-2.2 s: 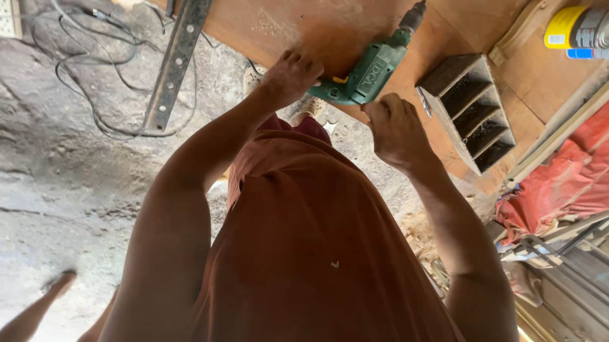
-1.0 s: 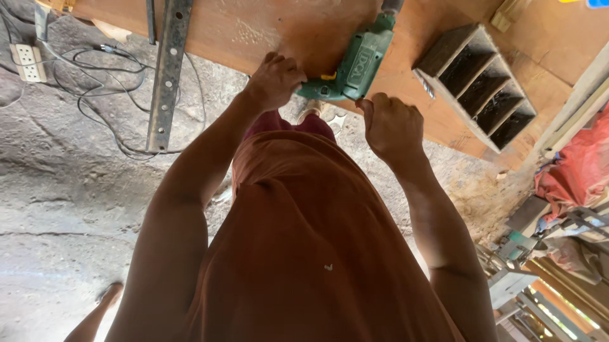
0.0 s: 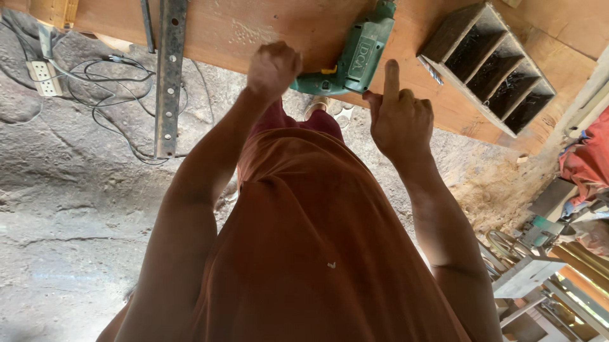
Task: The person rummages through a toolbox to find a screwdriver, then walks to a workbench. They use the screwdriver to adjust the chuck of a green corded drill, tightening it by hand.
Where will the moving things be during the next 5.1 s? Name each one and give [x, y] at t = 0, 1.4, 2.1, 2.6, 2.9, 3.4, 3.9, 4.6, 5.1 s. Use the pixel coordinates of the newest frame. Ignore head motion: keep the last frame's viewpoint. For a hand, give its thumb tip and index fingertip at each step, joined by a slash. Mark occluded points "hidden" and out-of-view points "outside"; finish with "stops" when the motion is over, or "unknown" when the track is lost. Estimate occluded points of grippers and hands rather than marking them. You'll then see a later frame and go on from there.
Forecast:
green corded drill: [360, 57] [362, 45] [363, 44] [364, 62] [375, 53] [324, 6] [345, 18] [376, 36] [381, 18]
red and black screwdriver: [369, 97] [373, 82] [367, 115] [361, 107] [343, 108] [321, 108] [318, 103] [383, 164] [441, 119]
left hand: [294, 51]/[287, 61] [351, 80]/[351, 73] [352, 79]/[352, 76] [335, 79]/[340, 78] [332, 77]/[328, 72] [295, 45]/[302, 42] unknown
right hand: [365, 103]/[384, 64] [375, 95]/[383, 59] [365, 114]/[377, 77] [355, 109]/[362, 96] [380, 141]/[384, 135] [313, 121]/[312, 114] [315, 101]/[316, 96] [386, 177]/[385, 165] [456, 136]/[453, 127]

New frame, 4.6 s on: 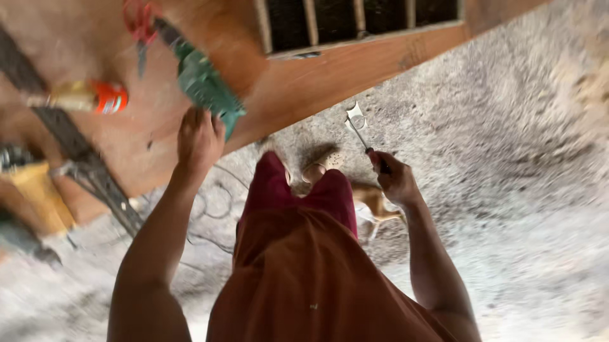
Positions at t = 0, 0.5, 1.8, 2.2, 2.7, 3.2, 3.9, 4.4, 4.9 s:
green corded drill: [207, 87] [188, 78] [210, 100] [190, 92] [187, 91] [187, 84] [160, 88] stops
red and black screwdriver: [371, 153] [318, 98] [259, 104] [227, 83] [237, 73] [221, 82] [248, 67] [230, 78] [244, 69]
left hand: [221, 119]/[213, 120] [265, 110]/[246, 87] [275, 124]/[234, 98] [257, 110]/[216, 87] [301, 80]/[283, 59] [259, 89]/[236, 67] [233, 85]/[228, 70] [226, 84]/[223, 71] [222, 81]/[216, 75]
right hand: [383, 164]/[374, 152] [332, 106]/[328, 97] [260, 108]/[247, 103] [220, 94]/[220, 88] [228, 81]/[221, 69] [217, 86]/[206, 82] [241, 72]/[234, 50] [229, 84]/[220, 78] [238, 76]/[239, 61]

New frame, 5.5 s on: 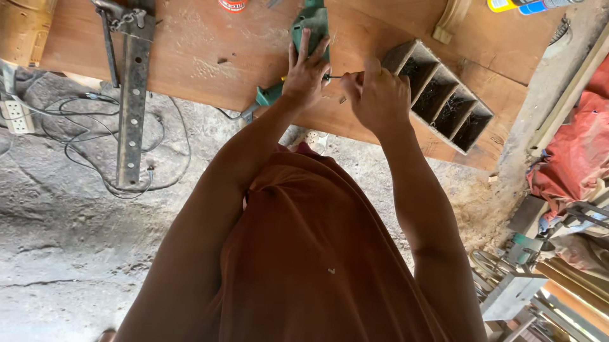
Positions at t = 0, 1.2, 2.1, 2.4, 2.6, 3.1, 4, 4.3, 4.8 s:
green corded drill: [310, 44] [314, 44] [310, 45] [305, 45] [305, 44] [310, 58] [325, 50] stops
red and black screwdriver: [348, 78] [351, 80] [354, 82] [379, 96] [392, 108] [333, 80] [313, 72] [329, 62] [323, 66]
left hand: [328, 81]/[327, 73] [334, 80]/[335, 77] [330, 81]/[332, 79] [339, 73]/[338, 69] [351, 58]/[351, 51] [303, 105]/[289, 62] [314, 102]/[301, 61] stops
right hand: [347, 84]/[365, 68] [348, 86]/[368, 71] [359, 89]/[359, 64] [388, 96]/[389, 89] [400, 106]/[403, 101] [339, 88]/[341, 78] [322, 77]/[323, 66] [329, 60]/[339, 48] [325, 64]/[338, 44]

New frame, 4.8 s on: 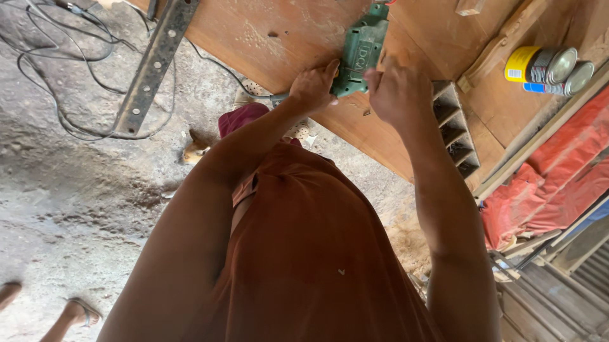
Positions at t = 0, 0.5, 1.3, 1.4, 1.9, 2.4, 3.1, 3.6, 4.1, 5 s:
green corded drill: [360, 57] [358, 57] [358, 56] [359, 56] [358, 56] [358, 58] [357, 58] [349, 55] [337, 57] [347, 57]
red and black screwdriver: [367, 76] [369, 77] [365, 76] [368, 77] [366, 75] [364, 77] [369, 79] [375, 81] [410, 60] [390, 51]
left hand: [338, 101]/[336, 58] [339, 80]/[339, 60] [341, 69]/[342, 63] [341, 68]/[342, 63] [341, 68]/[341, 64] [341, 69]/[342, 64] [339, 71]/[339, 66] [332, 69]/[334, 65] [323, 65]/[324, 64] [329, 75]/[337, 67]
right hand: [371, 75]/[388, 61] [379, 82]/[380, 82] [368, 82]/[369, 60] [370, 91]/[378, 58] [370, 81]/[383, 61] [377, 93]/[369, 68] [371, 92]/[377, 61] [380, 84]/[382, 76] [419, 61]/[425, 52] [391, 57]/[403, 51]

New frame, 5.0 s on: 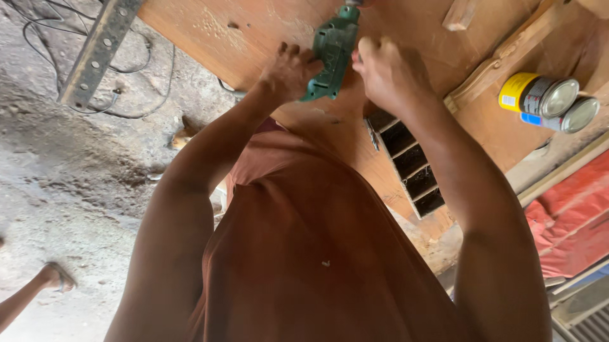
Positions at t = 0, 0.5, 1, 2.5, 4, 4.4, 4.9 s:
left hand: [306, 76]/[315, 70] [309, 83]/[317, 77] [324, 80]/[322, 74] [312, 86]/[314, 80] [312, 86]/[309, 77] [310, 71]/[300, 71] [261, 6]/outside
right hand: [357, 64]/[370, 59] [359, 59]/[370, 54] [365, 57]/[374, 56] [365, 56]/[365, 44] [366, 53]/[376, 34] [364, 54]/[377, 40] [375, 68]/[375, 41]

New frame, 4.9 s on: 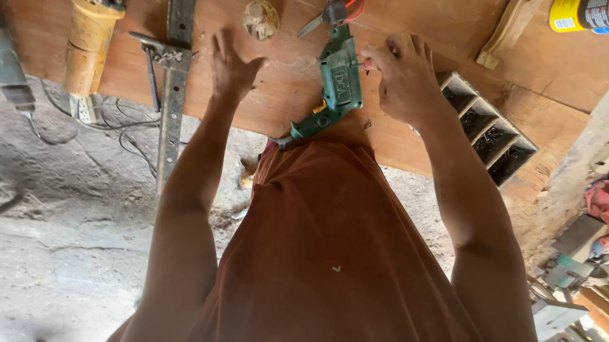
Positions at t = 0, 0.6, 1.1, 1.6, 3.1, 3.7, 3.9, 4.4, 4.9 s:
red and black screwdriver: [368, 65] [368, 66] [364, 64] [367, 68] [378, 65] [388, 35] [380, 30] stops
left hand: [267, 57]/[237, 33] [269, 27]/[246, 8] [365, 63]/[364, 62] [369, 70]/[365, 63] [354, 68]/[358, 59] [352, 67]/[349, 56] [353, 70]/[352, 61] [355, 68]/[350, 59] [323, 59]/[322, 51]
right hand: [383, 73]/[373, 51] [373, 65]/[385, 53] [362, 67]/[362, 39] [380, 77]/[365, 52] [388, 65]/[386, 51] [402, 40]/[403, 25] [390, 31]/[390, 15] [391, 30]/[390, 18] [387, 27]/[388, 14]

